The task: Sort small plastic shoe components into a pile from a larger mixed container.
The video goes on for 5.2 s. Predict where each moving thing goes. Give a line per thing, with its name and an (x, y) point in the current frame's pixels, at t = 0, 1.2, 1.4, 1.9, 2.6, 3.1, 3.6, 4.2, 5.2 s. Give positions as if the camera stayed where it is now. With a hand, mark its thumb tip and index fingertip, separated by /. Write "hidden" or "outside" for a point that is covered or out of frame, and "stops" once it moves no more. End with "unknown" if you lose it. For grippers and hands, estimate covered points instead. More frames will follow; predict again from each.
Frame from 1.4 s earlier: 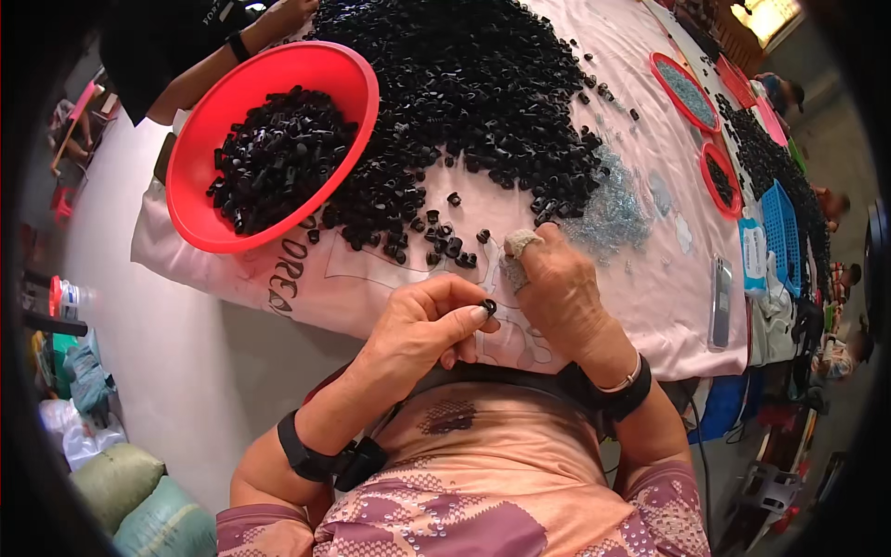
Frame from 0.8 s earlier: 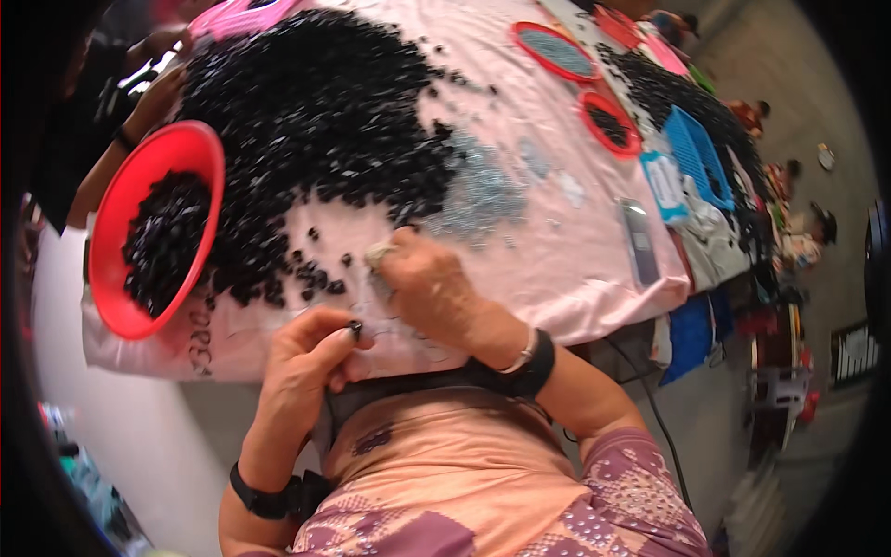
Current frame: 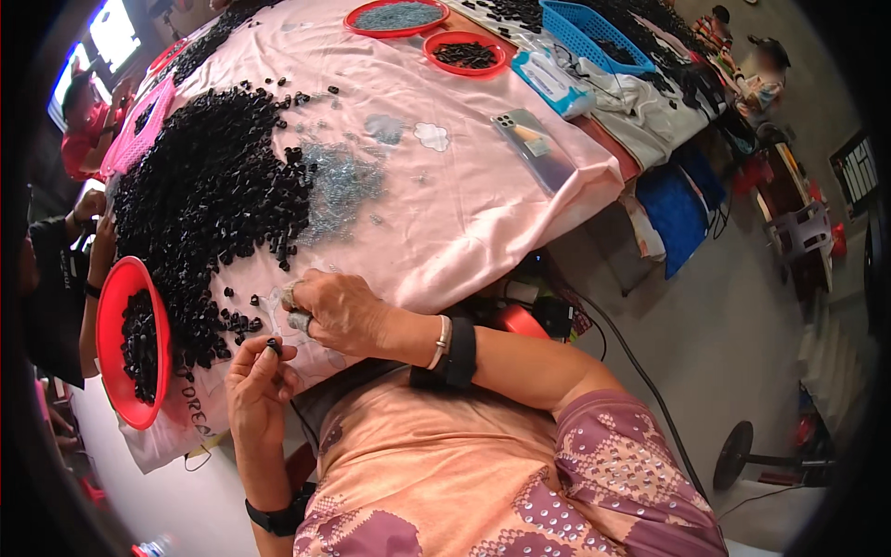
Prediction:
small black plastic clip piece: (274, 344) (267, 339) (267, 339) (266, 342) (275, 338) (291, 340) (290, 340) (295, 345) (289, 347)
left hand: (267, 349)/(273, 343) (259, 342)/(265, 330) (259, 341)/(266, 330) (259, 345)/(264, 332) (267, 347)/(271, 335) (283, 349)/(291, 334) (289, 347)/(296, 335) (286, 350)/(302, 342) (286, 349)/(295, 339)
right hand: (308, 317)/(297, 307) (304, 314)/(297, 307) (305, 313)/(297, 306) (303, 313)/(295, 311) (310, 311)/(294, 307) (305, 331)/(283, 324) (307, 336)/(281, 327) (307, 340)/(287, 333) (304, 370)/(275, 338)

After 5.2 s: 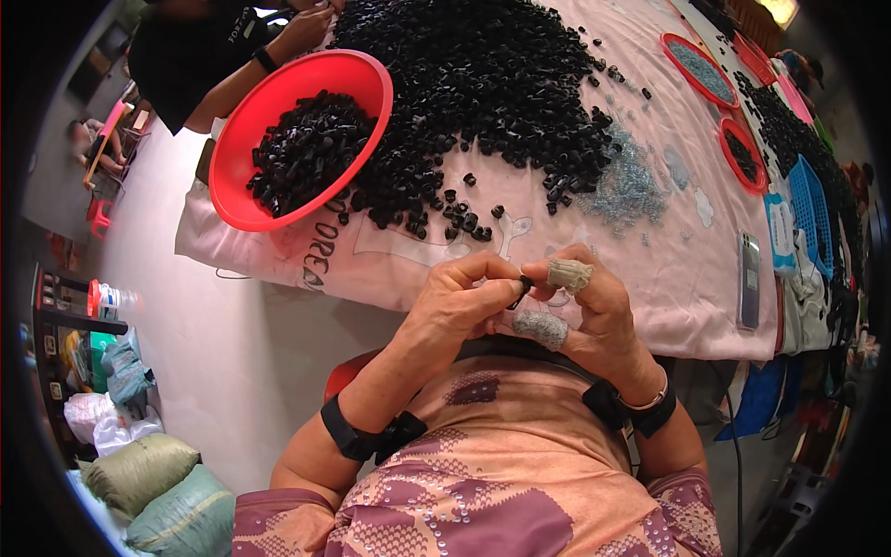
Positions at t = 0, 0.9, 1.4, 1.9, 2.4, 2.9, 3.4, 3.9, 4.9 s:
small black plastic clip piece: (522, 287) (521, 290) (536, 300) (533, 305) (536, 305) (541, 302) (538, 304) (537, 311) (510, 268)
left hand: (513, 285)/(524, 282) (517, 296)/(521, 292) (529, 302)/(535, 304) (524, 306)/(525, 316) (526, 303)/(523, 317) (532, 305)/(534, 306) (530, 299)/(529, 313) (522, 298)/(525, 305) (491, 273)/(493, 282)
right hand: (522, 319)/(526, 272) (521, 319)/(539, 275) (527, 322)/(551, 301) (533, 319)/(553, 309) (522, 322)/(548, 309) (522, 326)/(551, 301) (522, 325)/(546, 294) (517, 330)/(546, 303) (526, 308)/(550, 304)

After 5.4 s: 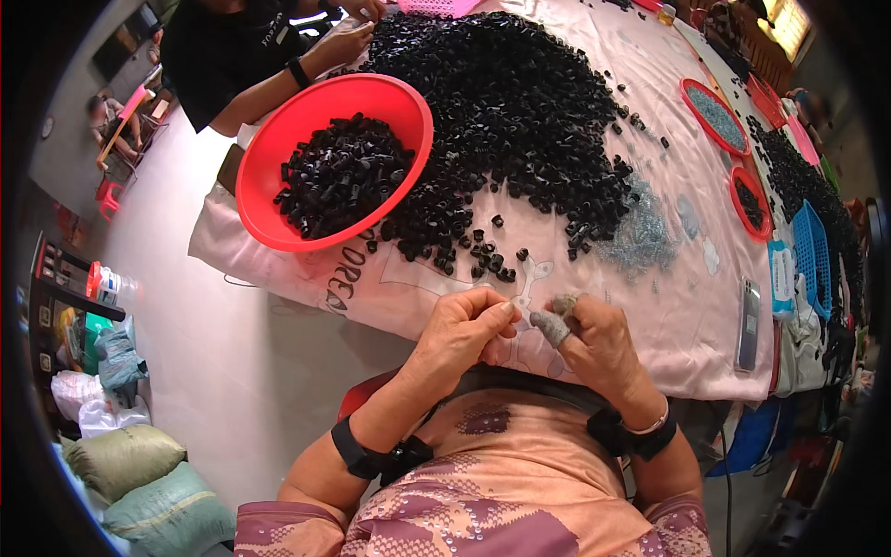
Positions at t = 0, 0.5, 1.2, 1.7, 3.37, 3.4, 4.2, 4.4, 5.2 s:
small black plastic clip piece: (522, 255) (506, 264) (536, 322) (526, 316) (540, 334) (541, 335) (535, 326) (536, 326) (540, 354)
left hand: (510, 301)/(519, 317) (504, 295)/(514, 312) (528, 322)/(532, 322) (515, 307)/(526, 306) (536, 343)/(545, 332) (537, 344)/(546, 333) (533, 335)/(544, 329) (533, 335)/(544, 328) (542, 358)/(552, 353)
right hand: (540, 321)/(551, 314) (526, 277)/(517, 257) (550, 343)/(548, 327) (597, 303)/(603, 282) (569, 319)/(570, 309) (567, 321)/(567, 310) (557, 340)/(553, 324) (560, 340)/(547, 323) (554, 317)/(548, 299)

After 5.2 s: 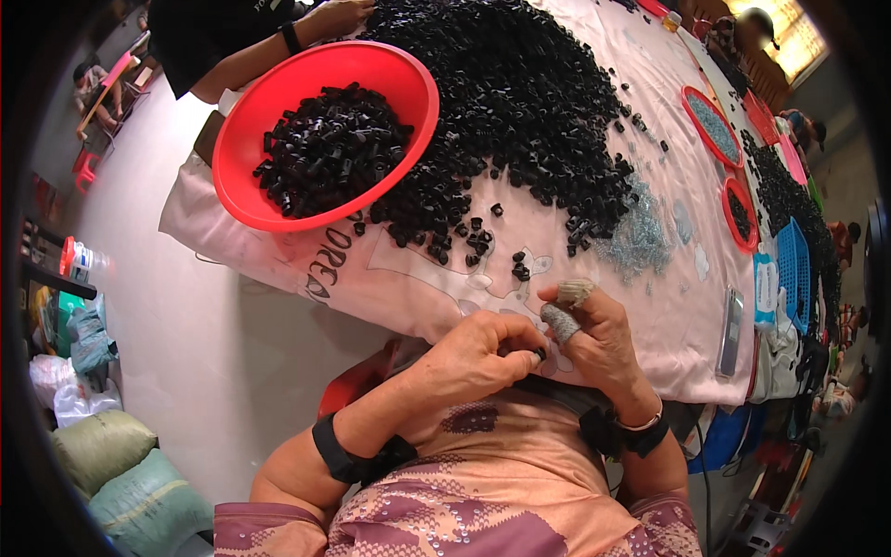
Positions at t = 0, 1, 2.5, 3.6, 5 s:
small black plastic clip piece: (539, 354) (544, 370) (546, 382) stops
left hand: (538, 356)/(546, 351) (535, 376)/(546, 370) (534, 385)/(542, 379) (531, 392)/(542, 384) (531, 385)/(539, 376)
right hand: (549, 314)/(544, 294) (516, 237)/(475, 215) (537, 279)/(524, 244) (536, 277)/(544, 256) (549, 202)/(525, 180)

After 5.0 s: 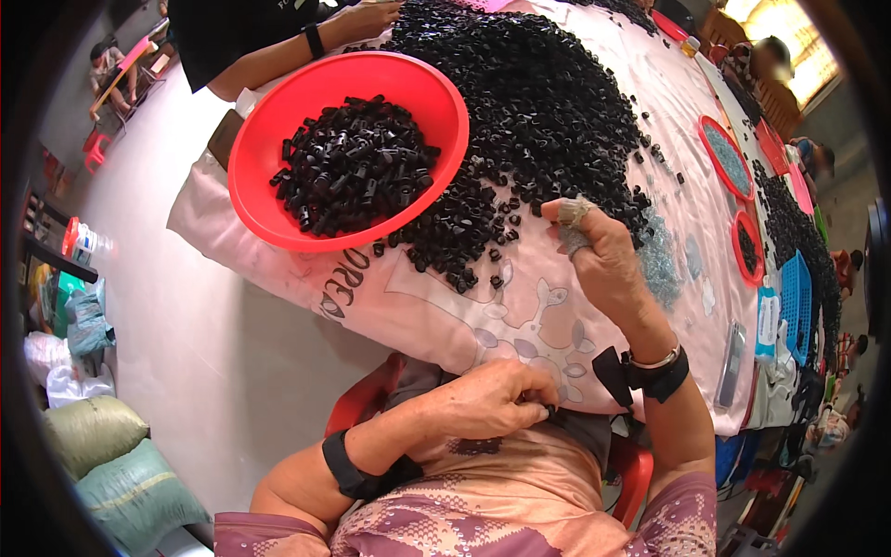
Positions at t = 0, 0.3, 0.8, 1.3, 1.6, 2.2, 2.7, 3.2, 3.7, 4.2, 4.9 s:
small black plastic clip piece: (551, 411) (551, 411) (551, 411) (550, 409) (552, 411) (550, 411) (551, 411) (547, 410) (548, 410) (551, 409) (551, 383)
left hand: (540, 414)/(547, 405) (541, 415)/(546, 406) (540, 414)/(548, 407) (540, 412)/(549, 405) (539, 413)/(548, 406) (537, 414)/(549, 408) (540, 415)/(549, 408) (538, 412)/(546, 403) (538, 413)/(546, 405) (539, 412)/(549, 404) (549, 391)/(555, 389)
right hand: (570, 235)/(549, 212) (525, 235)/(495, 208) (540, 245)/(511, 221) (518, 213)/(491, 193) (554, 245)/(526, 224) (548, 257)/(521, 233) (576, 288)/(550, 259) (576, 328)/(567, 315) (570, 304)/(576, 290) (533, 245)/(524, 226) (541, 253)/(526, 236)

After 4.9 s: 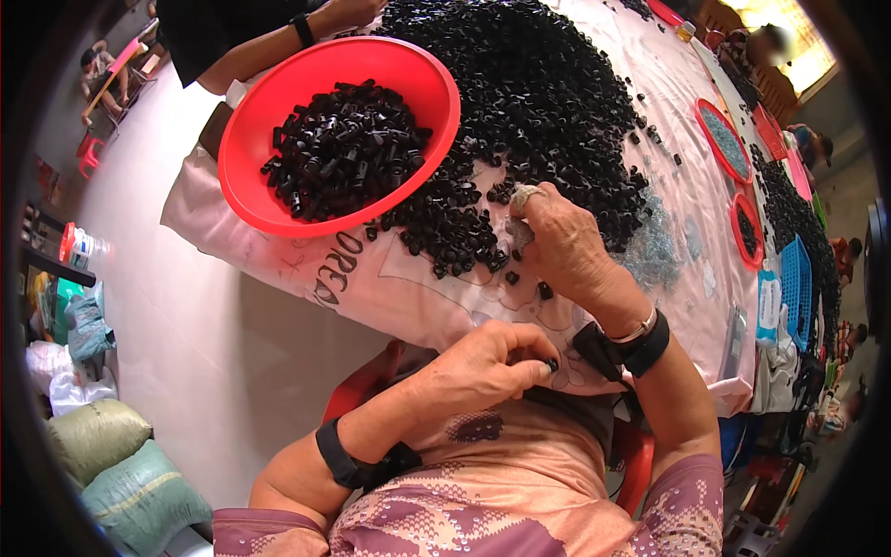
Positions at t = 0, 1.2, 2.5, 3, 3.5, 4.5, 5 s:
small black plastic clip piece: (551, 365) (548, 356) (544, 346) stops
small black plastic cap piece: hidden hidden hidden (574, 308) (554, 328) (549, 333) (550, 341)
left hand: (549, 374)/(556, 372) (543, 362)/(552, 352) (539, 350)/(548, 346) (540, 348)/(546, 342) (545, 347)/(546, 336) (545, 338)/(550, 335) (542, 349)/(543, 345)
right hand: (537, 233)/(522, 215) (591, 328)/(589, 318) (597, 282)/(593, 266) (577, 319)/(579, 304) (562, 345)/(559, 322) (554, 360)/(559, 328) (546, 369)/(562, 349)

